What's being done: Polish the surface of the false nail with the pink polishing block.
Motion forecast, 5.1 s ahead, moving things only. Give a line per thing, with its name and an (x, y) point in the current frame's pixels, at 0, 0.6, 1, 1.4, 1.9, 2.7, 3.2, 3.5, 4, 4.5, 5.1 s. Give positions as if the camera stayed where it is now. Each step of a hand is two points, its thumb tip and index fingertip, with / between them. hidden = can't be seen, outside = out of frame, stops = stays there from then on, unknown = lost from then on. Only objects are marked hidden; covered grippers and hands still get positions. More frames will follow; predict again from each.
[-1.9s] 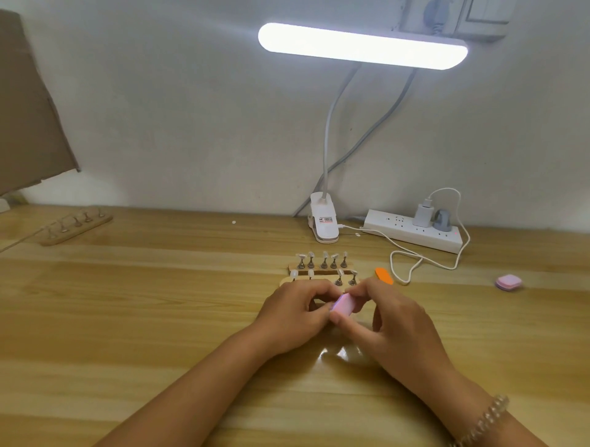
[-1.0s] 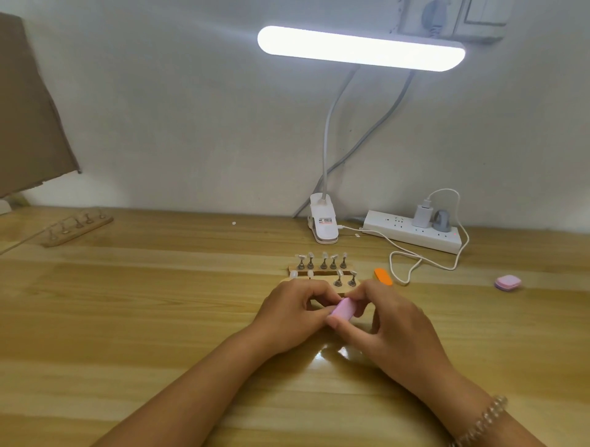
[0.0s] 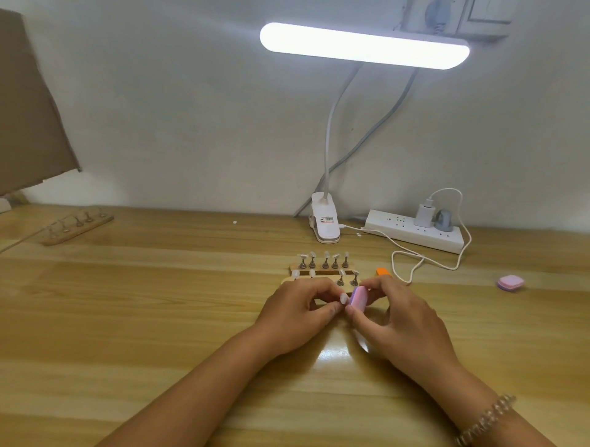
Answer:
pink polishing block: (359, 298) (346, 308) (368, 295) (365, 296) (350, 309) (349, 306) (361, 295) (360, 296) (358, 295) (353, 304) (372, 288)
false nail on metal peg: (344, 299) (348, 307) (351, 312) (345, 312) hidden hidden (345, 307) (343, 305) (341, 298) (345, 301) (350, 306)
left hand: (340, 303)/(349, 302) (341, 313)/(351, 310) (347, 315)/(353, 312) (347, 316)/(353, 310) (343, 313)/(354, 308) (341, 316)/(353, 313) (343, 310)/(352, 311) (343, 308)/(354, 309) (339, 302)/(348, 305) (341, 312)/(350, 309) (346, 309)/(352, 305)
right hand: (347, 308)/(360, 294) (335, 316)/(350, 307) (348, 300)/(379, 303) (347, 305)/(377, 301) (337, 314)/(360, 308) (337, 315)/(357, 308) (347, 302)/(365, 295) (344, 303)/(363, 299) (345, 303)/(361, 297) (338, 314)/(359, 303) (354, 297)/(376, 290)

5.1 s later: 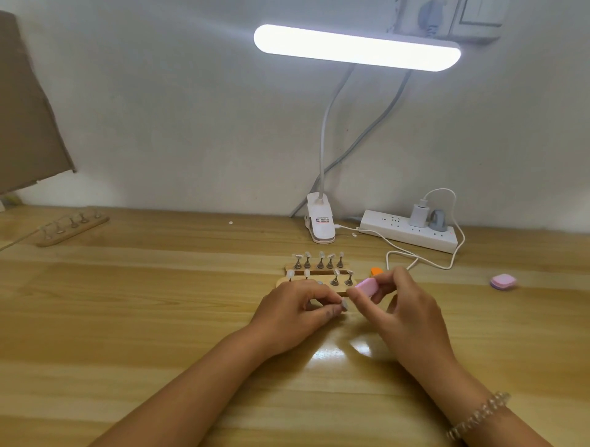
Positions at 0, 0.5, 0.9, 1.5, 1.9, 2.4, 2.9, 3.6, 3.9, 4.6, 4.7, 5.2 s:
pink polishing block: (366, 288) (355, 293) (342, 305) (342, 303) (352, 296) (350, 295) (342, 303) (351, 301) (348, 308) (369, 292) stops
false nail on metal peg: (344, 305) (341, 304) hidden hidden hidden hidden hidden (335, 303) (336, 304) (322, 257) (322, 258) (323, 274)
left hand: (340, 308)/(346, 304) (339, 307)/(347, 304) (336, 310)/(345, 307) (335, 311)/(346, 307) (337, 307)/(349, 306) (339, 313)/(345, 310) (336, 311)/(341, 306) (337, 310)/(341, 306) (334, 310)/(341, 307) (323, 263)/(323, 264) (322, 265)/(323, 268) (328, 275)/(321, 279)
right hand: (348, 296)/(369, 290) (341, 299)/(359, 295) (333, 312)/(346, 302) (333, 308)/(349, 304) (340, 303)/(353, 297) (338, 303)/(350, 295) (330, 313)/(343, 301) (336, 312)/(353, 301) (336, 317)/(354, 309) (356, 292)/(370, 298) stops

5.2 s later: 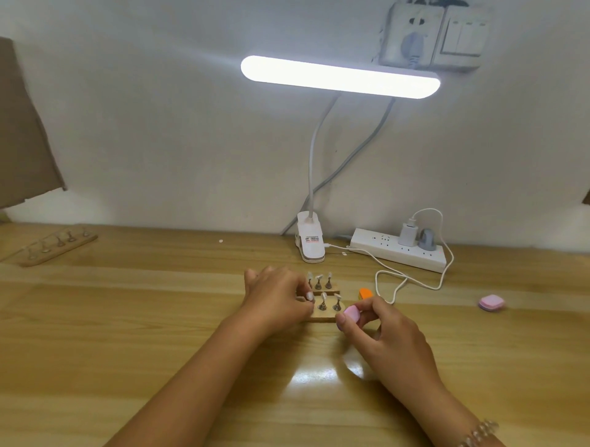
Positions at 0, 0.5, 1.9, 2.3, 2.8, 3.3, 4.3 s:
pink polishing block: (350, 314) (356, 309) (337, 325) (347, 313) (341, 316) (333, 325) (369, 303)
false nail on metal peg: (323, 302) (326, 304) hidden (337, 330) hidden hidden (323, 299)
left hand: (315, 297)/(308, 301) (330, 305)/(329, 303) (326, 335)/(334, 332) (332, 336)/(338, 333) (328, 332)/(343, 333) (326, 329)/(344, 331) (334, 300)/(326, 288)
right hand: (339, 317)/(352, 320) (346, 310)/(356, 308) (321, 334)/(340, 326) (340, 316)/(344, 317) (326, 329)/(339, 318) (322, 336)/(336, 321) (357, 298)/(366, 303)

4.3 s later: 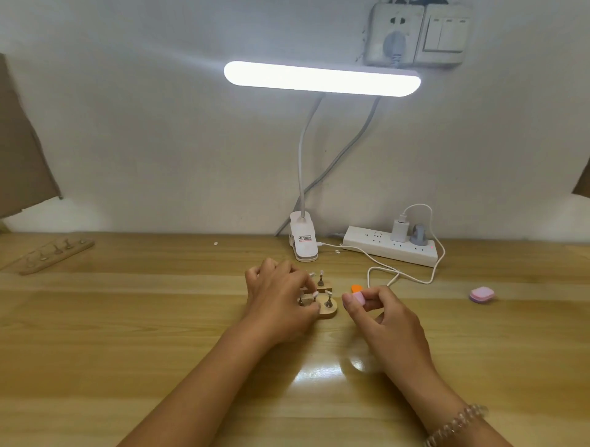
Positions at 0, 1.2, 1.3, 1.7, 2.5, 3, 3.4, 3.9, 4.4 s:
pink polishing block: (358, 299) (335, 314) (328, 322) (329, 322) (339, 317) (345, 313) (357, 331) stops
wide oval wooden nail stand: (318, 306) (318, 306) (318, 306) (318, 306) (318, 306) (318, 306) (318, 306) (318, 306) (269, 306)
false nail on metal peg: (301, 300) hidden hidden hidden hidden hidden hidden (298, 327) (294, 309)
false nail on metal peg: (329, 299) (320, 325) (320, 325) (320, 324) (321, 323) (328, 322) (328, 315) (333, 295) hidden
left hand: (325, 297)/(318, 286) (326, 328)/(337, 320) (324, 328)/(338, 320) (323, 324)/(339, 321) (328, 324)/(337, 323) (328, 325)/(332, 320) (328, 321)/(332, 319) (324, 336)/(294, 322) (305, 307)/(294, 310)
right hand: (346, 295)/(355, 299) (321, 326)/(335, 315) (317, 334)/(330, 319) (319, 330)/(333, 316) (326, 324)/(341, 315) (325, 321)/(343, 321) (347, 329)/(347, 310) (333, 298)/(333, 291) (310, 319)/(307, 310)

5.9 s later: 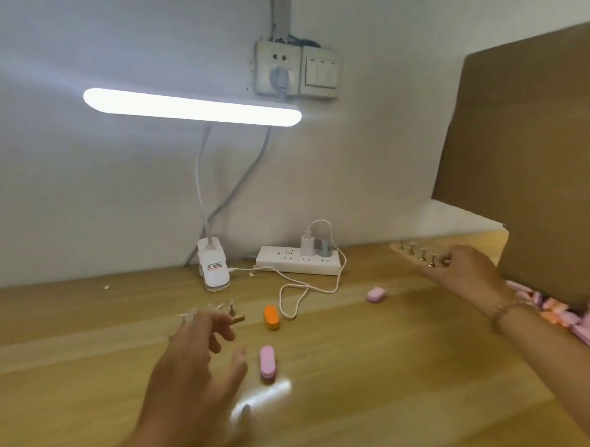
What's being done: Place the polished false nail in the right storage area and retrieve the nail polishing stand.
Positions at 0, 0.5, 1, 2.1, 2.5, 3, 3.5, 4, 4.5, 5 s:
pink polishing block: (267, 361) (267, 361) hidden hidden hidden (268, 354) (270, 360) (270, 352) (276, 347) (270, 341)
wide oval wooden nail stand: (419, 259) (446, 254) (460, 247) hidden hidden hidden hidden hidden hidden hidden
narrow wooden nail stand: (218, 322) (218, 322) (218, 322) (206, 344) (218, 349) (222, 353) (221, 344) (215, 347) (214, 361) (188, 365)
false nail on metal peg: (231, 308) (231, 308) (231, 308) (222, 317) (230, 349) (245, 349) (229, 350) (209, 344) (202, 345) (234, 355)
left hand: (250, 358)/(238, 332) (412, 323)/(394, 314) (411, 314)/(392, 311) (203, 361)/(189, 351) (195, 358)/(177, 329) (224, 351)/(194, 330) (239, 364)/(225, 351) (204, 358)/(205, 350) (200, 355)/(197, 353) (227, 367)/(232, 365)
right hand: (415, 264)/(440, 275) (446, 260)/(468, 267) (430, 256)/(450, 256) (259, 331)/(280, 352) (271, 337)/(277, 351) (235, 363)/(244, 358) (237, 366)/(236, 362) (251, 350)/(255, 348) (248, 347)/(256, 331) (259, 352)/(266, 337)

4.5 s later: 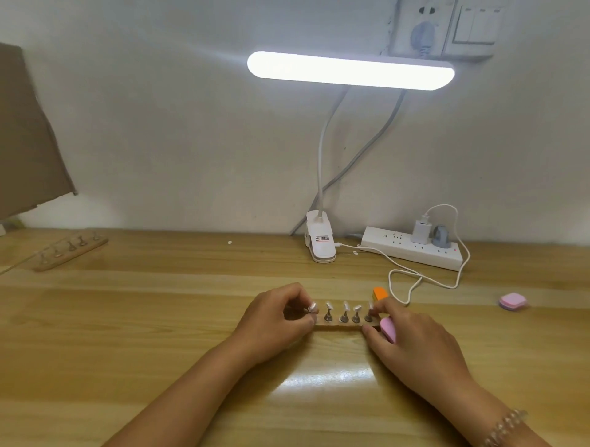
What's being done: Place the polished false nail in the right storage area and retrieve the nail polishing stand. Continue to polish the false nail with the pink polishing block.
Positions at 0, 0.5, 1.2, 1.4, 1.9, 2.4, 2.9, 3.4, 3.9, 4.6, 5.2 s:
pink polishing block: (388, 329) (387, 321) (352, 326) (353, 333) (365, 314) (353, 328) (351, 331) (347, 342) (363, 321) (365, 314) (356, 323)
false nail on metal peg: (313, 309) (345, 325) (341, 325) (340, 325) (338, 325) (342, 333) (343, 332) (344, 331) (345, 329) (345, 328) (342, 332)
left hand: (313, 317)/(313, 315) (342, 335)/(349, 334) (340, 337)/(350, 330) (337, 334)/(345, 329) (332, 332)/(340, 332) (336, 341)/(345, 337) (335, 337)/(344, 333) (332, 337)/(347, 334) (338, 335)/(343, 338) (335, 331)/(344, 336) (335, 331)/(344, 339)
right hand: (361, 321)/(369, 308) (377, 329)/(387, 315) (337, 341)/(339, 308) (334, 342)/(356, 330) (365, 318)/(362, 326) (346, 349)/(346, 315) (347, 350)/(349, 322) (343, 355)/(354, 336) (355, 331)/(371, 316) (359, 322)/(373, 312) (350, 341)/(357, 322)

